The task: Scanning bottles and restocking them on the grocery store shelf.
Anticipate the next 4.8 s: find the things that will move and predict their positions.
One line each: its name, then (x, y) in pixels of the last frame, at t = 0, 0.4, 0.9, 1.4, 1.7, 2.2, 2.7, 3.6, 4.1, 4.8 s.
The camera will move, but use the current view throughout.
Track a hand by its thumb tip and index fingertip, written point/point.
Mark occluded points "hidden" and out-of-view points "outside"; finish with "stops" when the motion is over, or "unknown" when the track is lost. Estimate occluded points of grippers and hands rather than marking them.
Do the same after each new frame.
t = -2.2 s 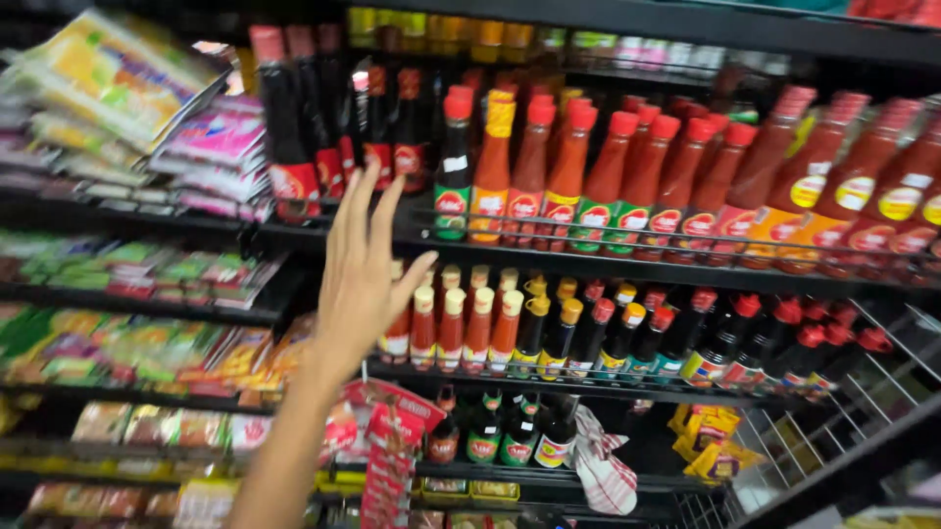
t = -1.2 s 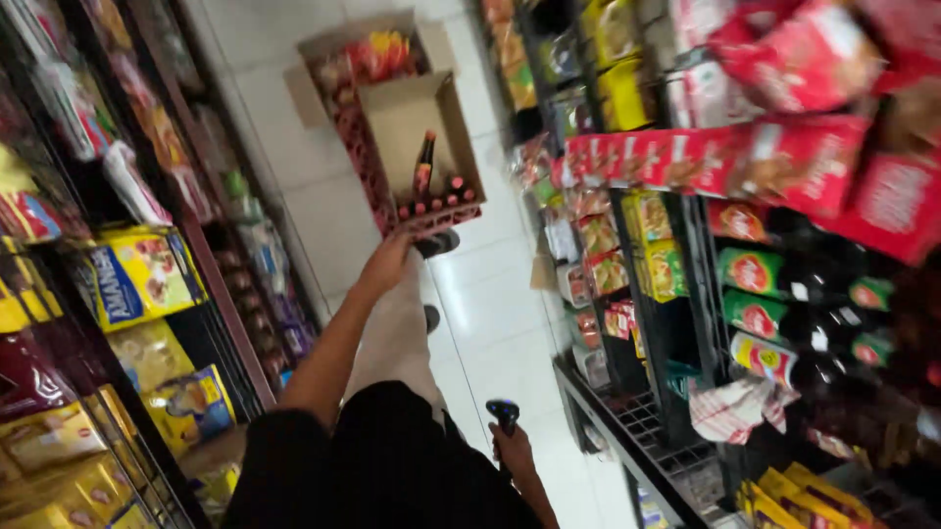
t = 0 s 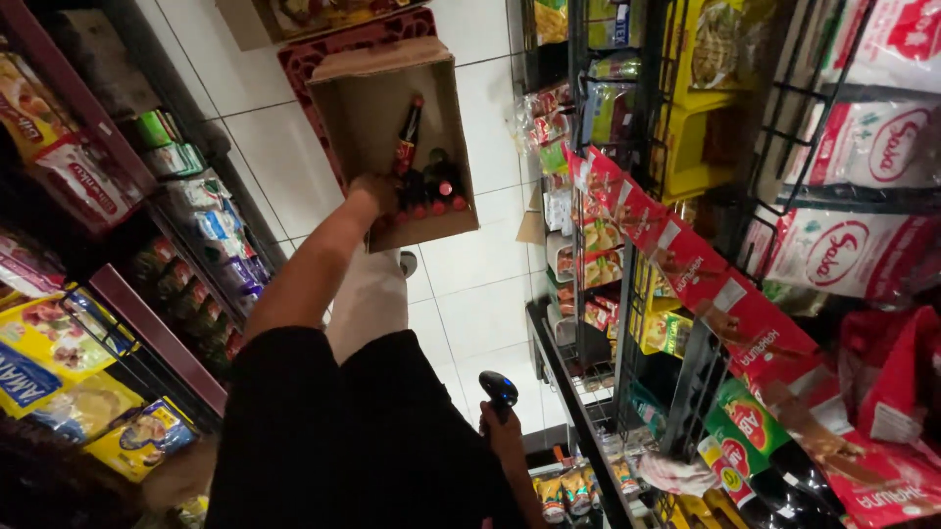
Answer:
black handheld barcode scanner: (498, 392) (492, 393) (490, 397) (491, 406) (503, 414) (521, 468) outside outside outside outside
dark sauce bottle with green label and red cap: (438, 176) (438, 176) (438, 176) (438, 176) (449, 175) (457, 320) hidden hidden hidden hidden
left hand: (397, 223)/(398, 195) (394, 201)/(400, 185) (401, 184)/(400, 181) (442, 182)/(454, 178) (456, 186)/(458, 178) (400, 195)/(438, 223) (640, 499)/outside outside outside outside
right hand: (481, 404)/(484, 418) (475, 403)/(478, 421) (477, 406)/(479, 421) (475, 417)/(478, 428) (483, 423)/(484, 432) (501, 470)/(497, 475) outside outside outside outside

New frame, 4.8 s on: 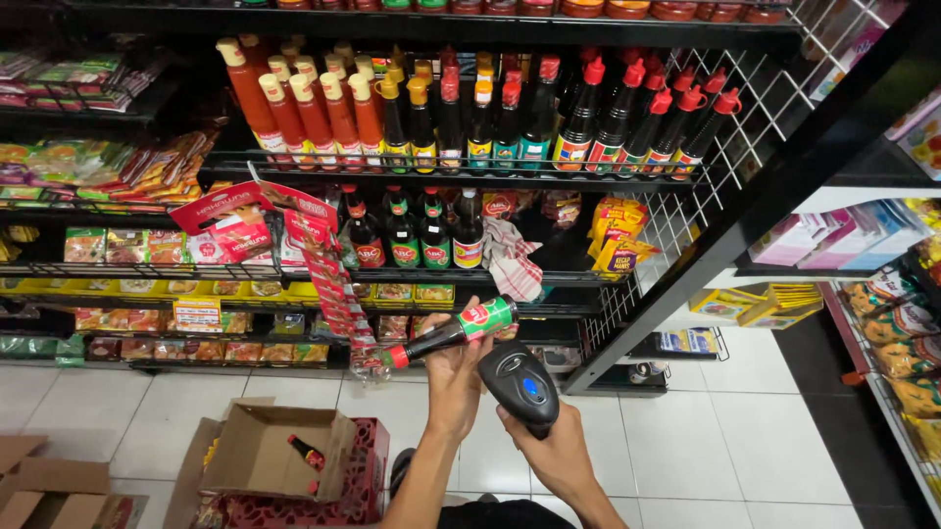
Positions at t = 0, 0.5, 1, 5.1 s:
black handheld barcode scanner: (520, 388) (520, 390) (519, 393) (404, 341)
dark sauce bottle with green label and red cap: (456, 331) (452, 333) (446, 330) outside
left hand: (476, 342)/(451, 315) (473, 343)/(448, 318) (463, 342)/(440, 316) (267, 348)/(262, 342)
right hand: (501, 412)/(509, 417) (500, 414)/(510, 423) (498, 420)/(507, 425) (392, 362)/(399, 354)

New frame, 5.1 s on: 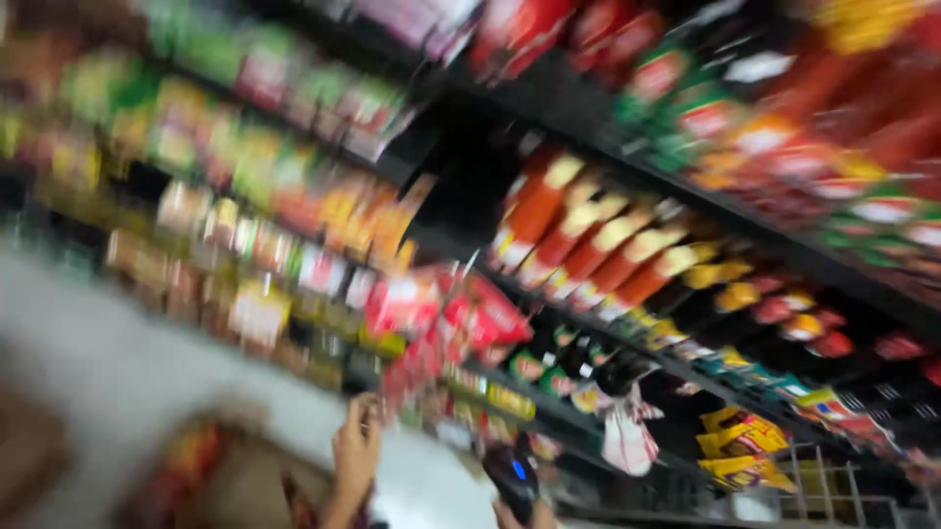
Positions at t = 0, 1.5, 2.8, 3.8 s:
black handheld barcode scanner: (513, 476) (473, 522) outside outside
dark sauce bottle with green label and red cap: hidden (316, 436) (626, 506) (620, 519)
left hand: (372, 415)/(366, 401) (307, 431)/(300, 427) outside/(624, 483) outside/(617, 499)
right hand: (492, 496)/(500, 486) outside outside/(674, 524) outside

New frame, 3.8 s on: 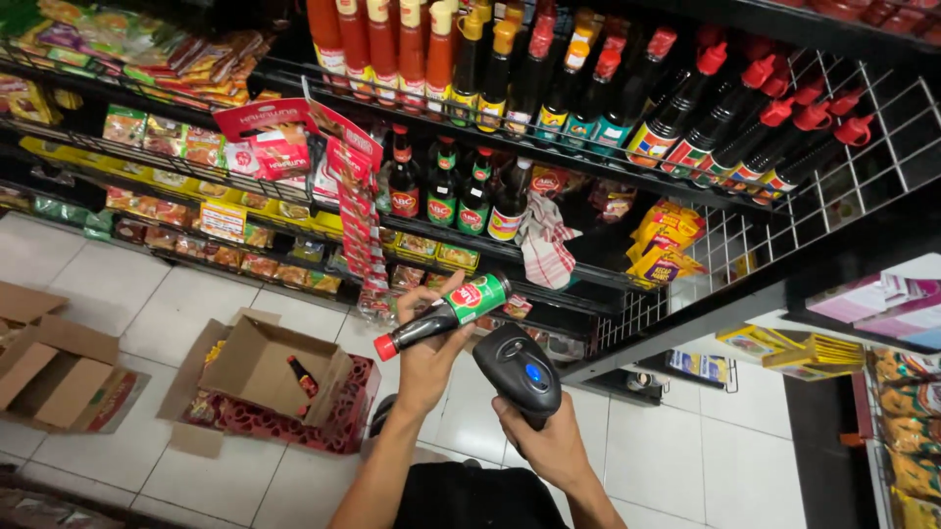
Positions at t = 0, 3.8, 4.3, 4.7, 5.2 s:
black handheld barcode scanner: (519, 375) hidden hidden hidden (431, 324)
dark sauce bottle with green label and red cap: (445, 314) outside outside outside hidden
left hand: (471, 326)/(436, 296) outside outside (262, 113)/(235, 77) (328, 395)/(319, 386)

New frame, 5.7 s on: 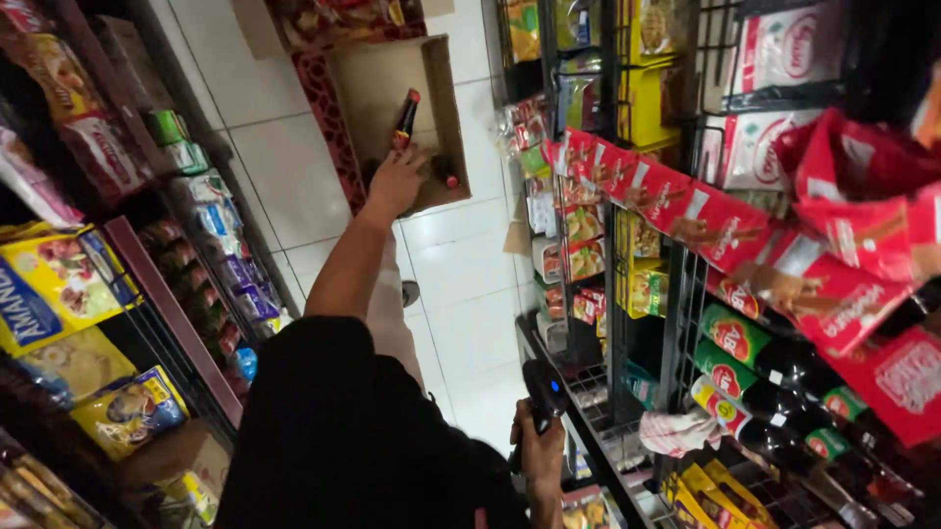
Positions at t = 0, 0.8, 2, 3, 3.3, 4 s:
black handheld barcode scanner: (543, 397) (539, 372) outside outside outside outside
dark sauce bottle with green label and red cap: (444, 172) (422, 206) outside outside outside outside
left hand: (416, 184)/(425, 176) (408, 224)/(426, 211) outside/(847, 451) outside outside outside
right hand: (520, 403)/(519, 413) (518, 379)/(518, 386) outside outside outside outside

